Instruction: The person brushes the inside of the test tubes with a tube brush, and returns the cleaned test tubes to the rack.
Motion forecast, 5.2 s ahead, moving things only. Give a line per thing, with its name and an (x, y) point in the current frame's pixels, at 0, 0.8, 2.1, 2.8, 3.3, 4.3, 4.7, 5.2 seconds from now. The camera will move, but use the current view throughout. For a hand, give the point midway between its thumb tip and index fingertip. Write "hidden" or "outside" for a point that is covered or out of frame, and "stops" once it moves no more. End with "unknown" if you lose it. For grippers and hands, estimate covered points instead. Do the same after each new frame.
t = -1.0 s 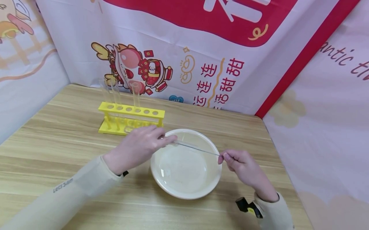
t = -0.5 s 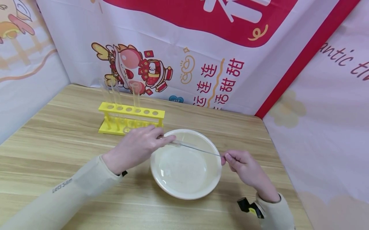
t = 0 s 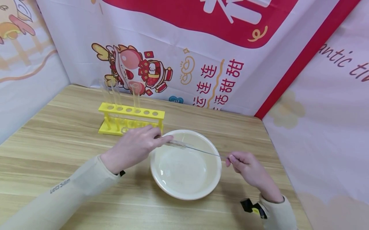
clear glass test tube: (156, 139) (157, 139) (152, 141) (162, 144) (165, 147) (163, 146) (159, 142) (157, 140)
wire-handled tube brush: (198, 150) (204, 153) (202, 157) (184, 154) (173, 153) (173, 149) (187, 150) (197, 152)
left hand: (161, 139) (160, 139) (157, 145) (168, 148) (170, 150) (168, 147) (165, 143) (163, 142)
right hand: (225, 160) (232, 163) (231, 162) (216, 162) (203, 163) (208, 158) (214, 160) (222, 163)

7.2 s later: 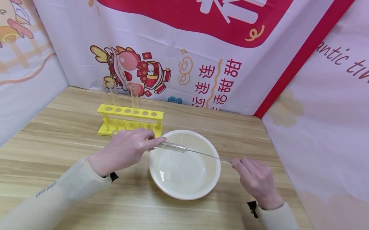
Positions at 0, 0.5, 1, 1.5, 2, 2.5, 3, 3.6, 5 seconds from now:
clear glass test tube: (150, 141) (158, 146) (161, 146) (160, 144) (162, 142) (155, 138) (154, 138) (150, 139) (129, 119)
wire-handled tube brush: (199, 153) (183, 152) (170, 149) (170, 147) (172, 145) (185, 147) (192, 149) (196, 151) (223, 162)
left hand: (156, 144) (165, 148) (168, 148) (166, 146) (167, 143) (159, 138) (157, 138) (153, 139) (144, 116)
right hand: (233, 159) (215, 162) (205, 158) (198, 164) (203, 160) (209, 159) (217, 159) (219, 160) (250, 170)

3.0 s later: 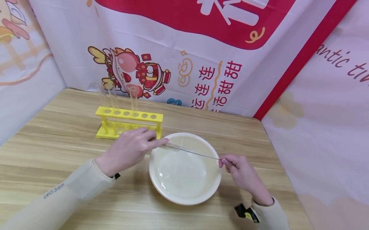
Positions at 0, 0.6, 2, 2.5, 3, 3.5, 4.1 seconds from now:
clear glass test tube: (154, 141) (150, 142) (128, 122) (149, 93) (150, 90) (152, 102) (152, 111)
wire-handled tube brush: (193, 152) (196, 154) (223, 165) (213, 171) (212, 170) (209, 168) (203, 167)
left hand: (157, 142) (153, 142) (143, 119) (155, 90) (154, 88) (154, 100) (153, 107)
right hand: (218, 163) (220, 163) (251, 174) (241, 176) (240, 175) (235, 173) (227, 172)

